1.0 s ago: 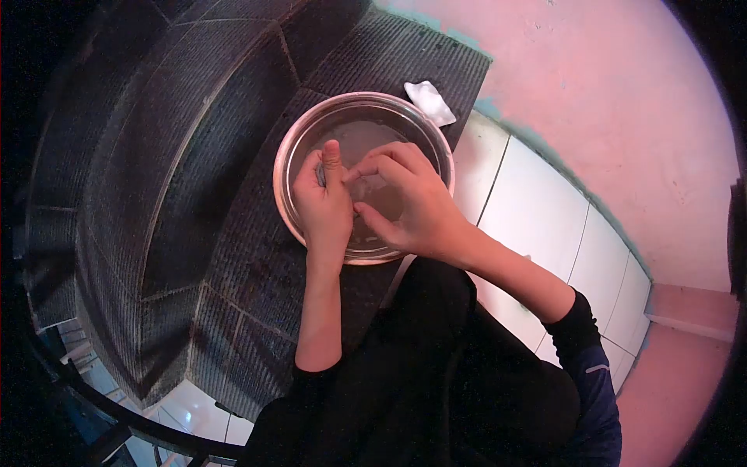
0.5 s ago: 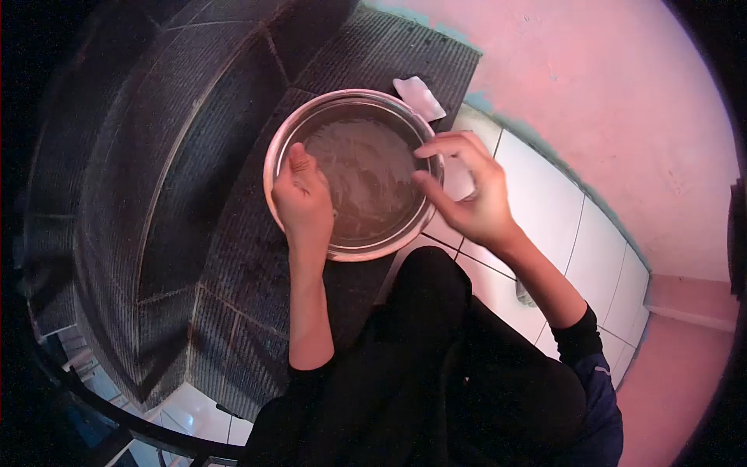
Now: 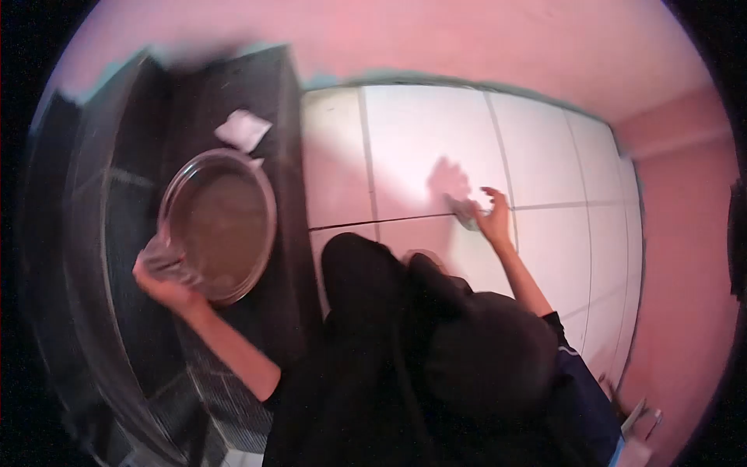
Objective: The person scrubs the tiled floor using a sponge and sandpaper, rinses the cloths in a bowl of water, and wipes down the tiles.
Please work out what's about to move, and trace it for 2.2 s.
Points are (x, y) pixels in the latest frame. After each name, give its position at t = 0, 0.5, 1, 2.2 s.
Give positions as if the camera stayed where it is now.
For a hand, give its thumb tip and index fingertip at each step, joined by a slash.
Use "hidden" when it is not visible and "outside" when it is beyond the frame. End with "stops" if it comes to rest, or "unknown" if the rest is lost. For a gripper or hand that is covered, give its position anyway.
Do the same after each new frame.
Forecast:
grey wet cloth: (167, 263) (168, 161) (465, 184) (532, 200)
pale green sponge with sandpaper: (465, 212) (469, 206) (513, 204) (566, 234)
left hand: (141, 260)/(154, 244) (175, 162)/(166, 148) (470, 176)/(454, 160) (524, 217)/(534, 207)
right hand: (471, 201)/(483, 186) (465, 219)/(482, 194) (507, 206)/(515, 200) (563, 231)/(565, 234)

